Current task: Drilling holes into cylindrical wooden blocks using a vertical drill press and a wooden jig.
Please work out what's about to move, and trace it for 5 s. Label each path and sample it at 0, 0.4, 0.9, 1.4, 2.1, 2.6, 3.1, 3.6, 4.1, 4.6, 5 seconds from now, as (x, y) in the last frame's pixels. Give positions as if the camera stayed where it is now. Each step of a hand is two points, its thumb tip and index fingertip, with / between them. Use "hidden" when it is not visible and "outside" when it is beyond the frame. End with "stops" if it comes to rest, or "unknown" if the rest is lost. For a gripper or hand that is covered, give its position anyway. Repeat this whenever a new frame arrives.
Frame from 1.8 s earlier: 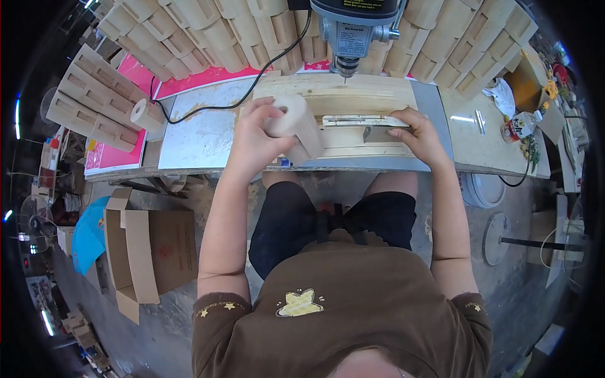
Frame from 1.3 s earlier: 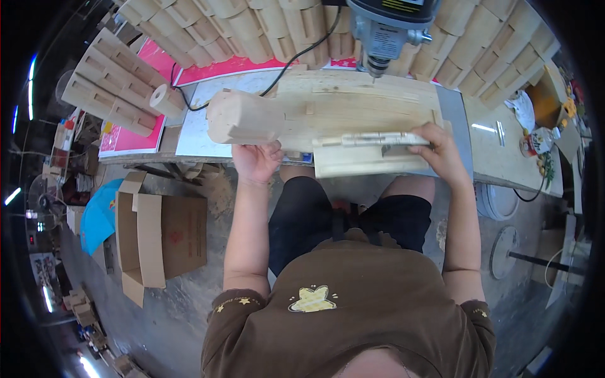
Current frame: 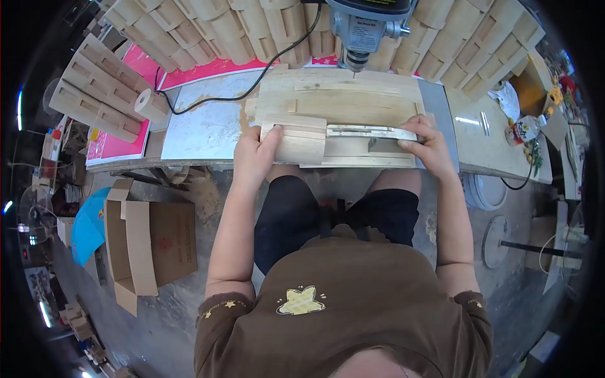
grooved cylindrical wooden block: (295, 140) (317, 136) (351, 107) (339, 95) (336, 97) (338, 96) (346, 98) (356, 97) (359, 97) stops
wooden jig with guide arm: (367, 145) (371, 141) (383, 115) (369, 100) (368, 102) (370, 103) (378, 103) (387, 102) stops
drill press feed lever with red knob: (410, 11) (410, 11) (410, 11) (410, 11) (414, 28) (407, 56) (418, 16) (413, 20) (408, 55) (417, 14) outside
left hand: (274, 127)/(272, 137) (299, 126)/(292, 142) (337, 143)/(320, 110) (324, 125)/(313, 97) (322, 123)/(312, 101) (322, 125)/(314, 99) (332, 124)/(322, 99) (344, 123)/(332, 98) stops
right hand: (402, 145)/(401, 131) (398, 139)/(396, 126) (397, 117)/(399, 99) (386, 96)/(391, 72) (426, 23)/(429, 20) (399, 86)/(400, 79) outside (429, 1)/(434, 11) (401, 87)/(401, 78) outside/(427, 0) (413, 59)/(410, 52)

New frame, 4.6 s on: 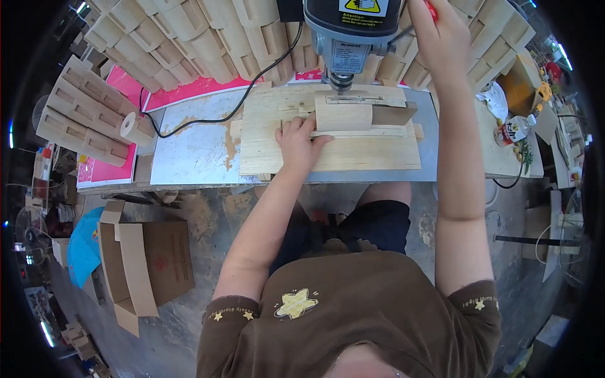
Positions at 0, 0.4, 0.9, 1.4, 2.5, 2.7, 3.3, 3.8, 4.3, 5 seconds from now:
grooved cylindrical wooden block: (343, 112) (347, 112) (294, 144) (281, 159) (337, 110) (325, 111) (324, 111) (324, 111) (324, 110) (347, 110)
wooden jig with guide arm: (375, 115) (379, 115) (358, 144) (352, 152) (368, 114) (357, 114) (356, 115) (357, 115) (358, 114) (379, 116)
drill press feed lever with red knob: (406, 31) (403, 15) (403, 15) (403, 15) (403, 15) (403, 15) (405, 19) (397, 71) (407, 54) (400, 58)
left hand: (329, 139)/(318, 115) (332, 135)/(319, 116) (277, 164)/(267, 151) (259, 144)/(258, 163) (322, 145)/(306, 114) (309, 141)/(298, 114) (309, 141)/(299, 116) (308, 141)/(299, 115) (309, 141)/(300, 116) (327, 139)/(320, 113)
right hand: (413, 2)/(415, 9) (400, 71)/(397, 63) (388, 136)/(388, 121) (385, 144)/(384, 129) (380, 115)/(378, 95) (371, 111)/(372, 91) outside (397, 99)/(394, 94) (417, 43)/(417, 47) (416, 55)/(418, 62)

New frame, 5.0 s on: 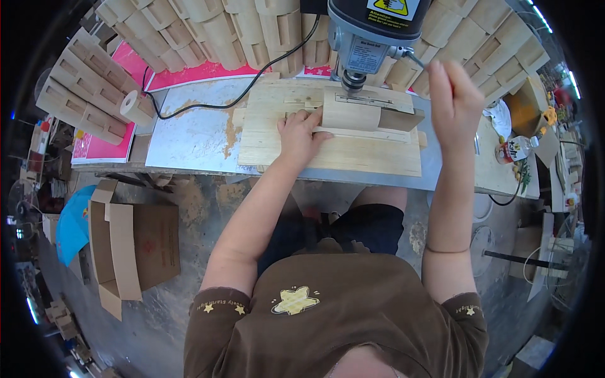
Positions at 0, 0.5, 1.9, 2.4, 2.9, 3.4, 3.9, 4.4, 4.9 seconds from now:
grooved cylindrical wooden block: (352, 110) (352, 110) (186, 137) (177, 143) (110, 103) (123, 92) stops
wooden jig with guide arm: (383, 119) (383, 119) (358, 151) (358, 154) (361, 161) (364, 160) (360, 162) (357, 161) (354, 157)
drill press feed lever with red knob: (418, 62) (407, 78) hidden hidden hidden hidden hidden (438, 8) (438, 8)
left hand: (328, 137)/(324, 110) (328, 137)/(325, 110) (181, 140)/(173, 130) (190, 153)/(164, 148) (122, 104)/(108, 108) (134, 94)/(113, 101) (141, 102)/(119, 112) (138, 103)/(114, 113) (160, 104)/(140, 95)
right hand: (431, 62)/(432, 69) (396, 104)/(397, 103) (396, 156)/(397, 143) (396, 157)/(399, 145) (399, 163)/(403, 152) (401, 168)/(405, 156) (396, 170)/(401, 158) (392, 168)/(397, 156) (389, 165)/(394, 151)

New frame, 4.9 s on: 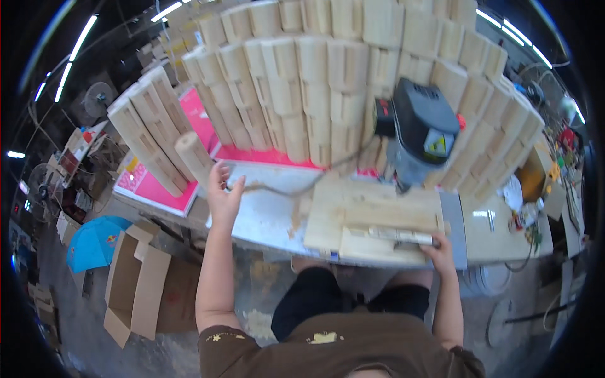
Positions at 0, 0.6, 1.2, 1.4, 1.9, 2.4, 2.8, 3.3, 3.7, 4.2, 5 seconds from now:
grooved cylindrical wooden block: hidden hidden hidden hidden outside outside outside outside (214, 7) (342, 239) (350, 234)
wooden jig with guide arm: (393, 244) (391, 234) (394, 245) (397, 250) (392, 256) (387, 259) (388, 250) (382, 266) (384, 266) (390, 245) (393, 236)
left hand: (241, 179)/(222, 163) (301, 247)/(298, 232) (242, 169)/(233, 148) (236, 31)/(223, 15) outside outside outside outside (174, 36)/(163, 23) (330, 258)/(335, 215) (338, 251)/(349, 213)
right hand: (421, 249)/(425, 237) (420, 236)/(422, 226) (421, 250)/(425, 240) (425, 260)/(430, 248) (423, 266)/(428, 255) (417, 270)/(424, 261) (413, 267)/(421, 258) (415, 275)/(417, 265) (421, 267)/(420, 256) (422, 243)/(422, 232) (422, 235)/(421, 222)

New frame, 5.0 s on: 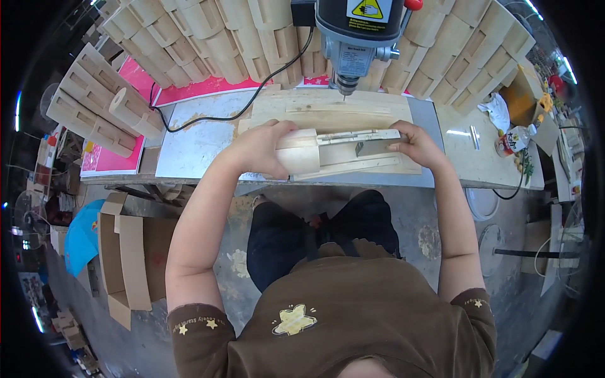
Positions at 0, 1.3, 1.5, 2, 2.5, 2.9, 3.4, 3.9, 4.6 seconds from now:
grooved cylindrical wooden block: (296, 152) (338, 120) (339, 120) (328, 120) (326, 122) (327, 122) (350, 118) (347, 116) (345, 122)
wooden jig with guide arm: (354, 151) (368, 124) (370, 126) (361, 125) (359, 125) (359, 125) (381, 123) stops
drill press feed lever with red knob: (406, 19) (406, 19) (408, 17) (411, 13) (400, 71) (397, 84) (411, 23) (399, 74) (405, 40)
left hand: (282, 173)/(292, 128) (317, 147)/(308, 123) (317, 148)/(311, 124) (312, 146)/(307, 126) (310, 147)/(306, 124) (311, 146)/(306, 123) (329, 144)/(325, 119) (329, 141)/(322, 124) (327, 146)/(320, 125)
right hand: (390, 149)/(388, 134) (384, 128)/(391, 105) (407, 107)/(413, 86) outside/(406, 2) (407, 91)/(405, 83) (390, 107)/(390, 101) outside/(409, 7) (398, 94)/(399, 96) (409, 6)/(411, 11)

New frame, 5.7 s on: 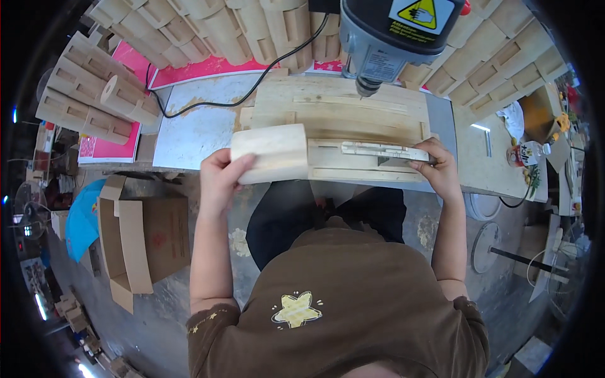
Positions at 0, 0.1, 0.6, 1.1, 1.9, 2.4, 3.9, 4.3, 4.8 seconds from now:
grooved cylindrical wooden block: (270, 153) (284, 153) (347, 136) (348, 112) (340, 112) (336, 114) (358, 118) (337, 120) (336, 110)
wooden jig with guide arm: (374, 162) (373, 157) (383, 147) (382, 121) (375, 120) (372, 119) (392, 123) (378, 114) (367, 110)
drill press feed lever with red knob: (462, 12) (462, 12) hidden hidden (456, 36) (427, 87) (422, 95) (398, 85) (393, 14)
left hand: (254, 155)/(251, 158) (265, 147)/(263, 159) (328, 153)/(313, 137) (327, 141)/(316, 112) (320, 138)/(314, 113) (318, 138)/(312, 114) (336, 140)/(331, 117) (326, 139)/(323, 124) (324, 132)/(322, 117)
right hand: (410, 164)/(412, 151) (408, 161)/(411, 147) (400, 151)/(401, 134) (399, 122)/(403, 106) (461, 7)/(455, 14) (421, 113)/(421, 109) (414, 117)/(413, 112) (401, 110)/(413, 114) (425, 15)/(435, 4)

